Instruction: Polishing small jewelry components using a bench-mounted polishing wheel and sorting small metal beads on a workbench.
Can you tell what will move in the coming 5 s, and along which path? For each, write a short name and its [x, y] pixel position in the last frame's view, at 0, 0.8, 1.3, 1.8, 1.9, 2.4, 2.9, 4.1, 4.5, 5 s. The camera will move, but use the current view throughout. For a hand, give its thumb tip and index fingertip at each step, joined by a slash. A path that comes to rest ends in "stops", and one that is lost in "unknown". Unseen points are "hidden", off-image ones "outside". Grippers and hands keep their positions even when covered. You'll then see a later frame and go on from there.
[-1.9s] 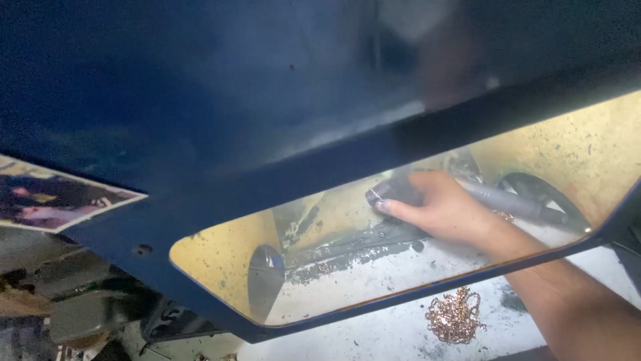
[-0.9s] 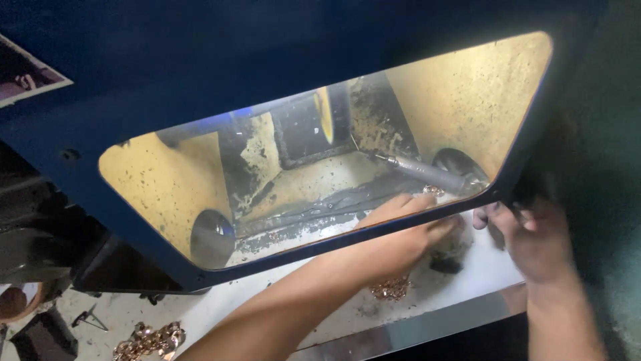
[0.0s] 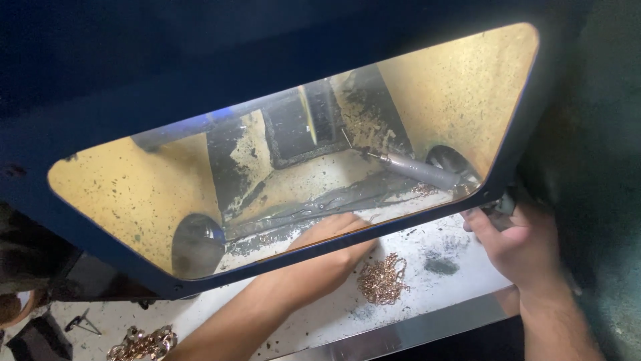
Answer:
dark cylindrical polishing support: [501, 209] [344, 151] [341, 143] [336, 160] [337, 159] [342, 141] [347, 163] [332, 162] [339, 143] [348, 165]
thin rose-gold chain: hidden [326, 150] [323, 146] [322, 158] [323, 158] [320, 146] [332, 164] [320, 160] [319, 145] [331, 164]
left hand: [356, 238]/[363, 247] [321, 150]/[326, 141] [315, 147]/[323, 133] [312, 152]/[311, 138] [315, 155]/[313, 142] [314, 150]/[312, 134] [316, 168]/[325, 164] [313, 153]/[311, 142] [314, 152]/[313, 137] [316, 159]/[326, 153]
right hand: [468, 213]/[472, 212] [325, 157]/[322, 157] [326, 148]/[320, 156] [330, 163]/[329, 185] [326, 168]/[328, 185] [316, 143]/[319, 152] [334, 177]/[339, 190] [329, 173]/[326, 188] [318, 151]/[317, 162] [337, 190]/[336, 199]

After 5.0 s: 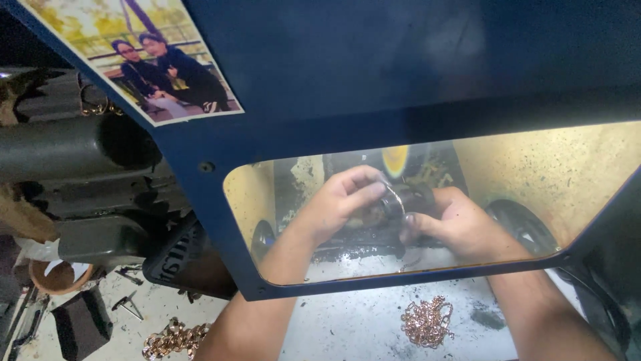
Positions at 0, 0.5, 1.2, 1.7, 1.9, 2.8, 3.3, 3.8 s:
dark cylindrical polishing support: [413, 202] [409, 179] [414, 189] [410, 184] [415, 200] [402, 195] [409, 192] [408, 180]
thin rose-gold chain: [397, 198] [385, 178] [400, 188] [390, 182] [400, 199] [393, 191] [395, 191] [387, 180]
left hand: [386, 190]/[393, 186] [384, 184]/[390, 169] [388, 188]/[391, 179] [386, 190]/[387, 170] [387, 198]/[394, 193] [380, 186]/[392, 179] [384, 186]/[388, 175] [381, 190]/[381, 164]
right hand: [398, 223]/[394, 231] [393, 180]/[389, 196] [395, 204]/[395, 208] [388, 185]/[388, 199] [400, 214]/[401, 224] [397, 204]/[396, 228] [386, 207]/[385, 208] [387, 186]/[390, 199]

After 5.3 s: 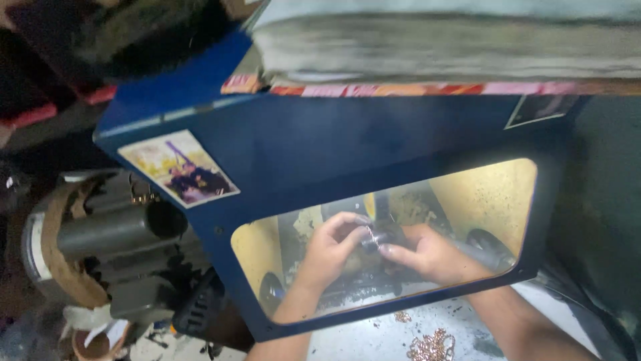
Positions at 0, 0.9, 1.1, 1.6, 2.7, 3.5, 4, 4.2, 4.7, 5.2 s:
right hand: [375, 249]/[377, 259] [370, 246]/[372, 247] [377, 253]/[373, 253] [367, 226]/[367, 237] [365, 233]/[379, 241] [362, 239]/[388, 232] [358, 241]/[388, 231] [363, 240]/[389, 234] [368, 243]/[390, 250] [371, 230]/[379, 237]

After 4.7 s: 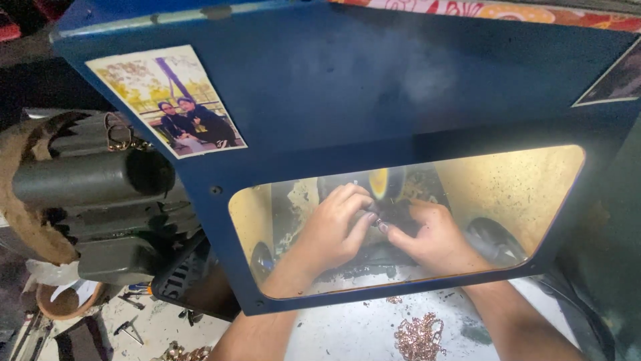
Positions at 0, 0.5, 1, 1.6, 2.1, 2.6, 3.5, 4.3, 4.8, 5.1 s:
dark cylindrical polishing support: [395, 214] [394, 210] [394, 198] [396, 216] [392, 219] [398, 203] [402, 214] [399, 215] [396, 213] [401, 205]
thin rose-gold chain: [378, 219] [378, 209] [376, 202] [378, 221] [376, 224] [381, 208] [389, 219] [379, 215] [378, 208] [380, 203]
left hand: [371, 214]/[374, 211] [370, 203]/[370, 194] [369, 195]/[361, 188] [378, 227]/[380, 210] [371, 218]/[374, 211] [378, 203]/[371, 195] [387, 241]/[381, 208] [369, 209]/[370, 204] [368, 197]/[369, 187] [370, 201]/[374, 195]
right hand: [371, 224]/[392, 233] [375, 210]/[381, 218] [381, 196]/[386, 220] [380, 228]/[377, 227] [369, 227]/[380, 233] [387, 203]/[386, 221] [381, 216]/[387, 224] [378, 220]/[384, 223] [369, 225]/[370, 228] [384, 207]/[382, 209]

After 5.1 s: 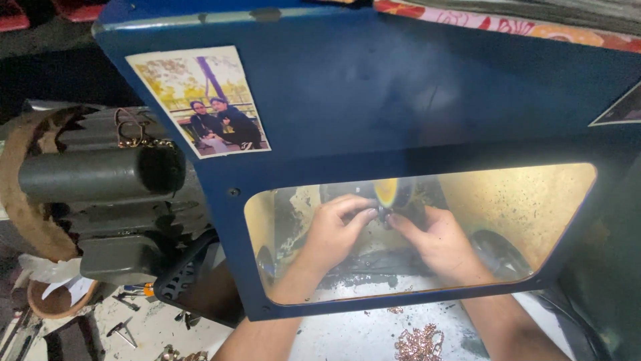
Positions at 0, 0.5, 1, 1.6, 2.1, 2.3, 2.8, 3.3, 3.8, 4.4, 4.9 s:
dark cylindrical polishing support: [406, 214] [397, 222] [396, 223] [401, 218] [400, 213] [403, 220] [395, 224] [399, 213] [402, 221] [403, 218] [400, 222]
left hand: [376, 209]/[379, 202] [366, 208]/[371, 206] [366, 199]/[374, 204] [376, 211]/[384, 208] [375, 214]/[382, 204] [369, 215]/[373, 208] [368, 201]/[374, 207] [374, 207]/[380, 200] [365, 213]/[372, 210] [380, 219]/[380, 208] [379, 218]/[383, 210]
right hand: [389, 215]/[386, 217] [380, 228]/[379, 225] [372, 225]/[377, 234] [380, 218]/[386, 232] [380, 210]/[378, 221] [391, 225]/[386, 230] [389, 226]/[390, 250] [395, 209]/[391, 237] [394, 221]/[397, 245] [376, 214]/[398, 231] [381, 215]/[379, 221]

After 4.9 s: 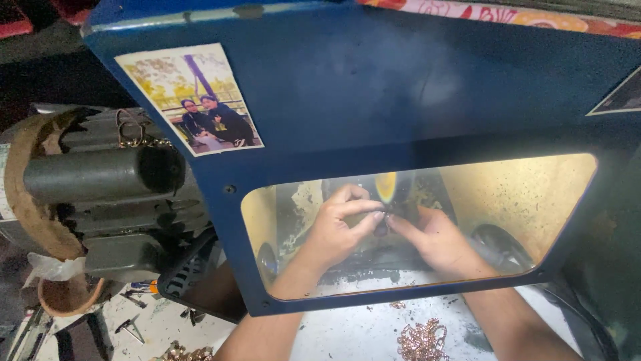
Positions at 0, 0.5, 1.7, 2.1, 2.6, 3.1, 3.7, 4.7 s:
dark cylindrical polishing support: [401, 218] [405, 204] [404, 214] [399, 217] [405, 206] [403, 206] [405, 204] [429, 247]
thin rose-gold chain: [387, 216] [386, 208] [386, 220] [381, 216] [385, 212] [382, 208] [383, 210] [416, 253]
left hand: [379, 214]/[384, 206] [383, 204]/[378, 194] [385, 220]/[383, 210] [381, 213]/[372, 211] [380, 202]/[374, 194] [377, 199]/[371, 193] [377, 199]/[370, 195] [382, 214]/[380, 215]
right hand: [382, 211]/[381, 217] [388, 203]/[382, 217] [380, 222]/[389, 237] [357, 217]/[388, 219] [387, 207]/[388, 228] [384, 204]/[383, 222] [390, 208]/[383, 214] [415, 258]/[411, 253]

